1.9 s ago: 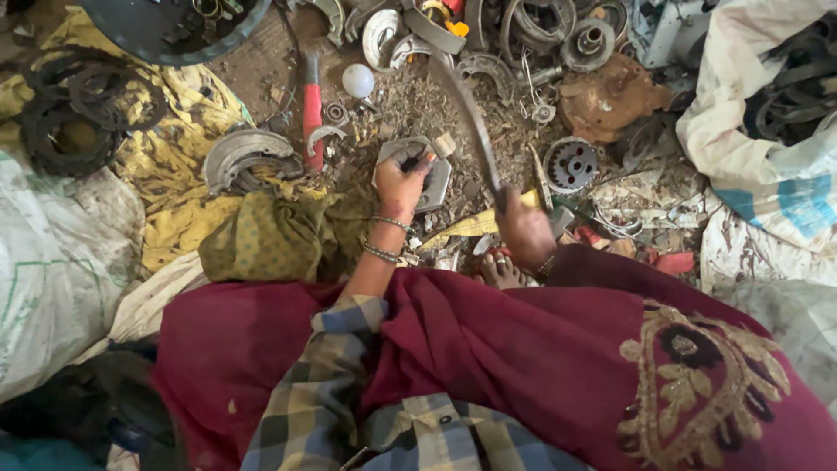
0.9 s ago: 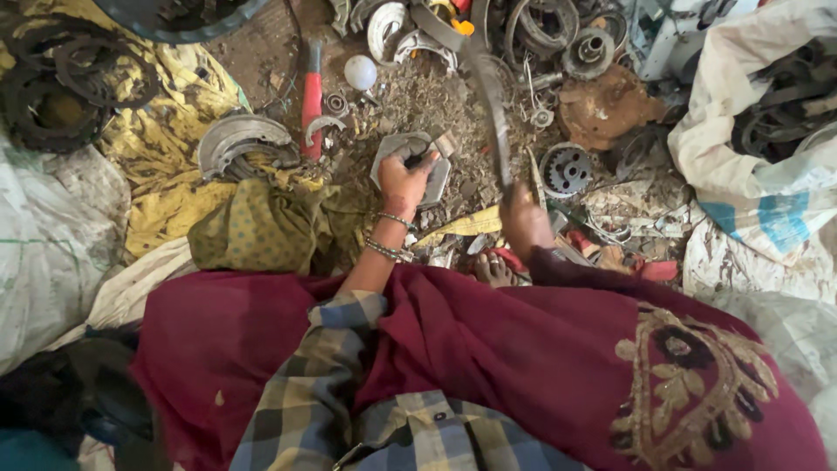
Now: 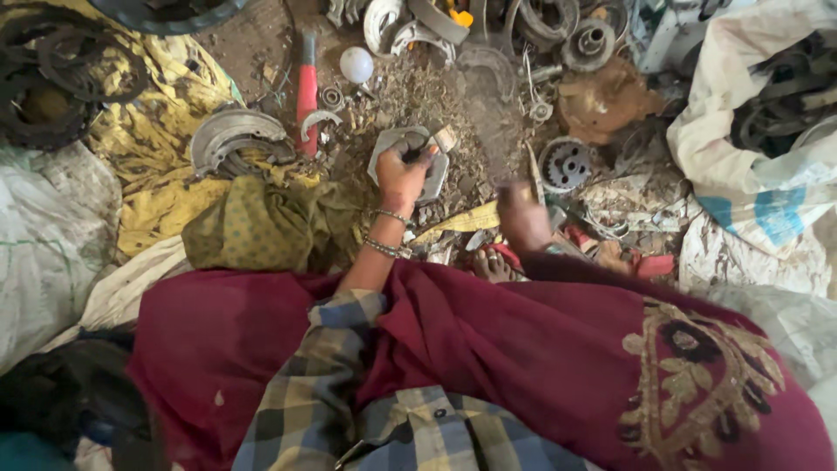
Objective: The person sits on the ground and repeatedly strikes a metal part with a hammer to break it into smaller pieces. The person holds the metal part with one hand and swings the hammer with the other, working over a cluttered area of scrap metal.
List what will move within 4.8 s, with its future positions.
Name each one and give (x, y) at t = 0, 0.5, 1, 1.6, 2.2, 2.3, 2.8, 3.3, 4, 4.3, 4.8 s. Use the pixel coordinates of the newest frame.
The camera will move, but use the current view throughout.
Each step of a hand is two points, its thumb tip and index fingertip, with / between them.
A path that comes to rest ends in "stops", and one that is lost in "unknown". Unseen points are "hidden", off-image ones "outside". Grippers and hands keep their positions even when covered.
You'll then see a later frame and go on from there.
long curved metal blade with dark handle: (497, 124) (557, 128) (678, 182) (606, 122) (496, 108) (458, 134) (452, 140) (538, 105) (475, 123) (703, 156) (696, 103)
tan curved metal strip: (443, 139) (440, 137) (436, 138) (429, 135) (432, 129) (435, 134) (424, 136) (432, 127) (441, 139) (435, 133) (434, 131)
left hand: (436, 152)/(425, 147) (431, 149)/(423, 146) (425, 148)/(418, 144) (417, 148)/(410, 147) (424, 144)/(416, 142) (425, 143)/(417, 139) (420, 142)/(413, 139) (421, 141)/(414, 139) (430, 138)/(420, 134) (425, 136)/(417, 137) (427, 132)/(418, 133)
right hand: (503, 195)/(510, 185) (510, 192)/(525, 183) (526, 188)/(536, 180) (507, 191)/(520, 184) (495, 189)/(505, 179) (482, 199)/(492, 190) (488, 201)/(498, 191) (504, 181)/(516, 176) (492, 194)/(502, 188) (562, 174)/(574, 165) (545, 170)/(561, 161)

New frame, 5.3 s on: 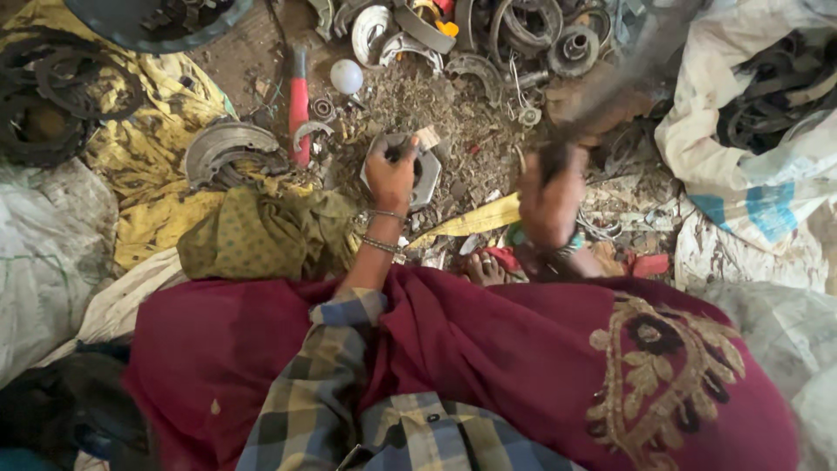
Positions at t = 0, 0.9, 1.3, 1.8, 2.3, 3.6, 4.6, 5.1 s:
long curved metal blade with dark handle: (621, 85) (467, 135) (619, 158) (690, 152) (690, 146) (487, 113) (675, 127) (549, 92)
right hand: (535, 165)/(543, 160) (483, 208)/(492, 198) (508, 180)/(521, 171) (545, 171)/(560, 160) (547, 168)/(557, 160) (490, 186)/(496, 184) (553, 171)/(561, 165) (519, 178)/(529, 177)

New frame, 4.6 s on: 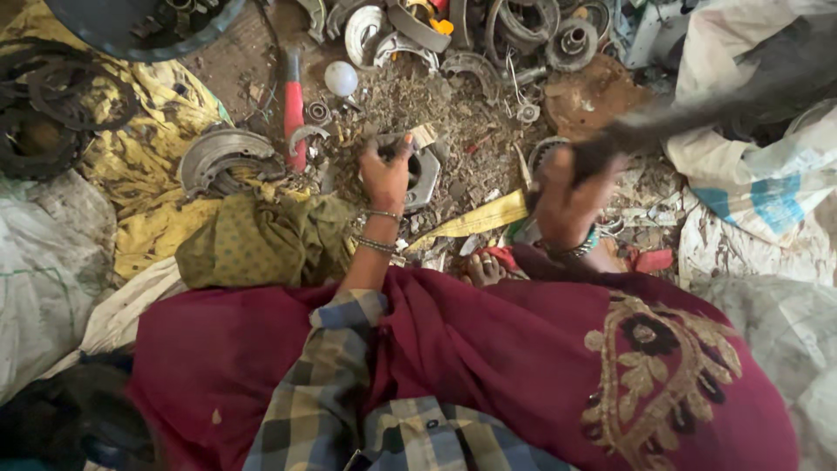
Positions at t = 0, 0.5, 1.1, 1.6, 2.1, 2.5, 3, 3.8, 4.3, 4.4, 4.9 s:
long curved metal blade with dark handle: (680, 115) (549, 81) (557, 83) (497, 96) (458, 133) (460, 136) (651, 180) (444, 157) (472, 171) (473, 176) (502, 218)
small dark metal part: (388, 148) (387, 150) (384, 152) (386, 159) (394, 162) (390, 160) (394, 161) (381, 154) (365, 176) (365, 180) (363, 194)
tan curved metal strip: (421, 135) (422, 137) (420, 140) (422, 144) (426, 147) (423, 145) (426, 145) (413, 141) (393, 146) (395, 151) (405, 166)
left hand: (411, 135)/(399, 139) (408, 141)/(399, 142) (405, 144)/(396, 143) (408, 146)/(399, 148) (413, 150)/(404, 144) (416, 150)/(405, 146) (415, 148)/(403, 149) (401, 140)/(389, 141) (378, 164)/(363, 169) (379, 168)/(363, 172) (379, 190)/(366, 181)
right hand: (553, 165)/(561, 158) (519, 171)/(530, 169) (521, 174)/(532, 167) (495, 190)/(508, 188) (474, 206)/(486, 193) (477, 203)/(487, 199) (509, 189)/(519, 182) (470, 221)/(479, 212) (484, 226)/(497, 220) (486, 230)/(498, 221) (538, 238)/(541, 212)

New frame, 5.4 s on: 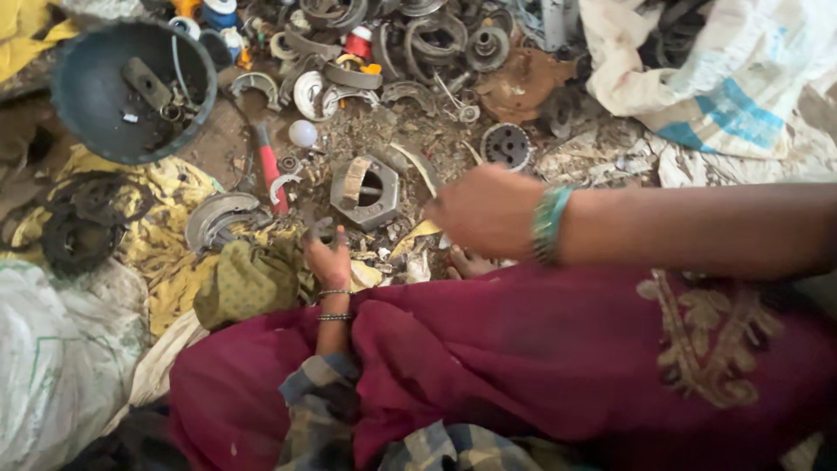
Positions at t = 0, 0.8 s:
small dark metal part: (323, 233) (225, 238)
left hand: (341, 227)/(322, 222) (258, 244)/(229, 232)
right hand: (459, 229)/(447, 213) (504, 307)/(489, 287)

